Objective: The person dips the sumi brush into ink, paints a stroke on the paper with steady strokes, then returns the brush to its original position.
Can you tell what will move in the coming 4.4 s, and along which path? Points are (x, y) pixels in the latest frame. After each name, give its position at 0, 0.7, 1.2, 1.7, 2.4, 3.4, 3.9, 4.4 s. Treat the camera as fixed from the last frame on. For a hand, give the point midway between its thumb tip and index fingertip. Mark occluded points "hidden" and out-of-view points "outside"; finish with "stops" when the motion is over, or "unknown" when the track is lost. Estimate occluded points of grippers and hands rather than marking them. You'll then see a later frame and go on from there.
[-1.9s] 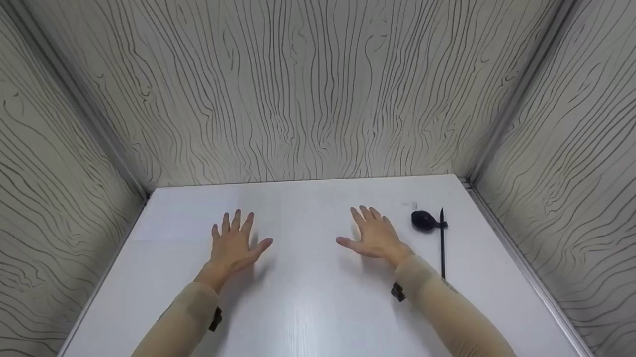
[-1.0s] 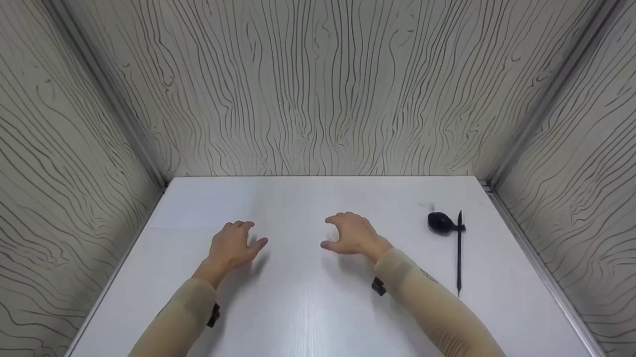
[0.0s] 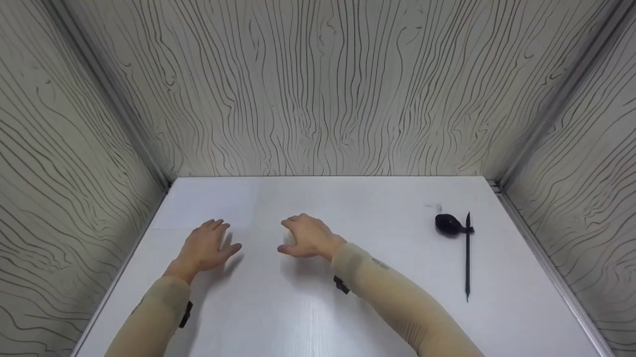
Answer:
white sheet of paper: (209, 202) (209, 202) (209, 202) (209, 202) (211, 203) (232, 207) (243, 207) (252, 210)
left hand: (241, 243) (222, 236) (215, 235) (212, 236) (214, 239) (234, 240) (244, 243) (255, 247)
right hand: (289, 243) (265, 244) (263, 244) (259, 247) (256, 248) (264, 247) (271, 249) (283, 252)

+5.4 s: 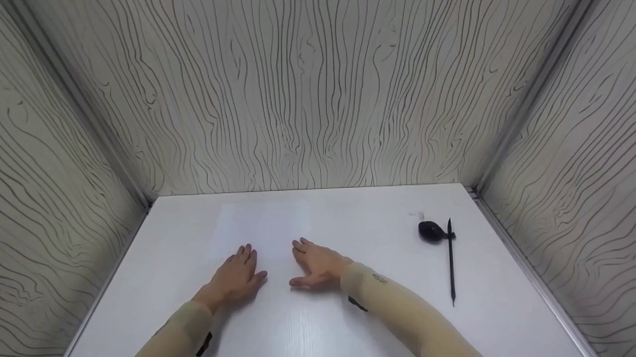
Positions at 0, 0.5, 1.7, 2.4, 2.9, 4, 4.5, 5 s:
white sheet of paper: (261, 230) (277, 234) (308, 243) (323, 250) (333, 255) (338, 262) stops
left hand: (269, 270) (283, 277) (317, 293) unknown
right hand: (298, 273) (314, 278) (353, 290) (371, 297) (382, 300) (402, 291) (435, 281) (452, 274)

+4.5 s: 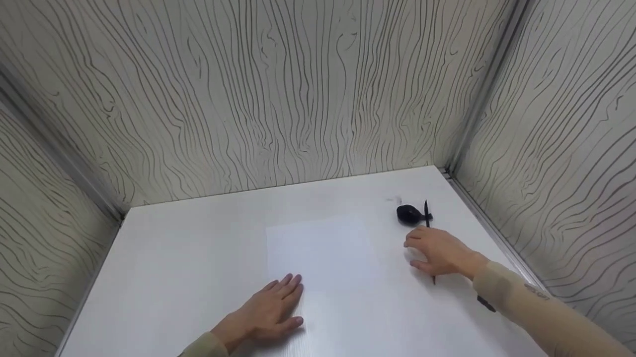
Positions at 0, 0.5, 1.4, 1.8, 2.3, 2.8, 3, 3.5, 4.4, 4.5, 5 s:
black sumi brush: (430, 241) (430, 241) (431, 241) (429, 242) (424, 239) (422, 232) (420, 226) (416, 210) (419, 181) (421, 176) (436, 179)
right hand: (415, 262) (431, 254) (437, 253) (436, 253) (434, 249) (429, 238) (427, 232) (422, 218) (424, 189) (426, 186) (442, 185)

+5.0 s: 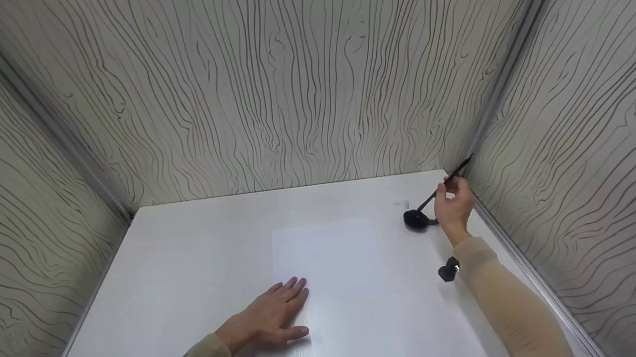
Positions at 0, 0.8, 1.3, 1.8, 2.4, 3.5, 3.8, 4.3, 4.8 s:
black sumi brush: (444, 183) (445, 193) (443, 193) (434, 192) (426, 198) (453, 193) (455, 197) (459, 201) (447, 195)
right hand: (451, 190) (451, 203) (449, 201) (440, 198) (430, 208) (457, 200) (457, 205) (462, 209) (455, 201)

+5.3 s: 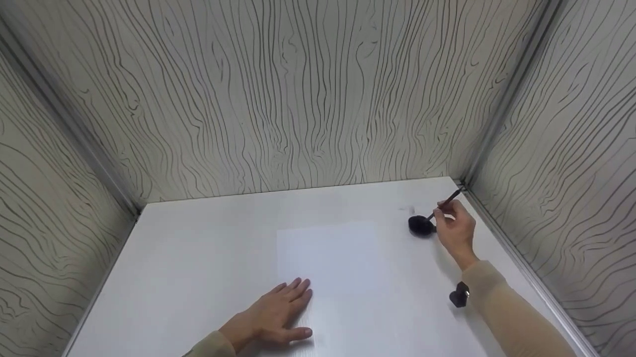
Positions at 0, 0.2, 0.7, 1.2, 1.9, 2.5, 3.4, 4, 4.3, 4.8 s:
black sumi brush: (443, 205) (443, 207) (461, 204) (466, 210) (469, 207) (473, 201) (471, 205) (479, 206) (481, 202) (474, 207)
right hand: (445, 216) (444, 218) (465, 211) (466, 218) (474, 215) (481, 208) (476, 212) (484, 211) (487, 209) (479, 214)

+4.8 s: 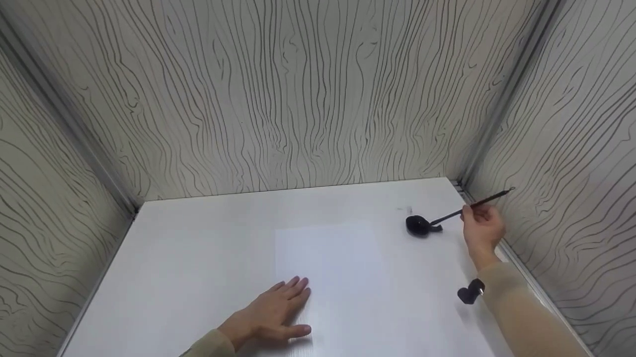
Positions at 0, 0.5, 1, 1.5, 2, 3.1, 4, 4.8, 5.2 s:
black sumi brush: (471, 207) (478, 208) (473, 208) (474, 210) (478, 207) (478, 202) (442, 185) (388, 190) (363, 196)
right hand: (475, 214) (484, 214) (479, 214) (481, 215) (485, 214) (485, 207) (445, 191) (393, 193) (370, 198)

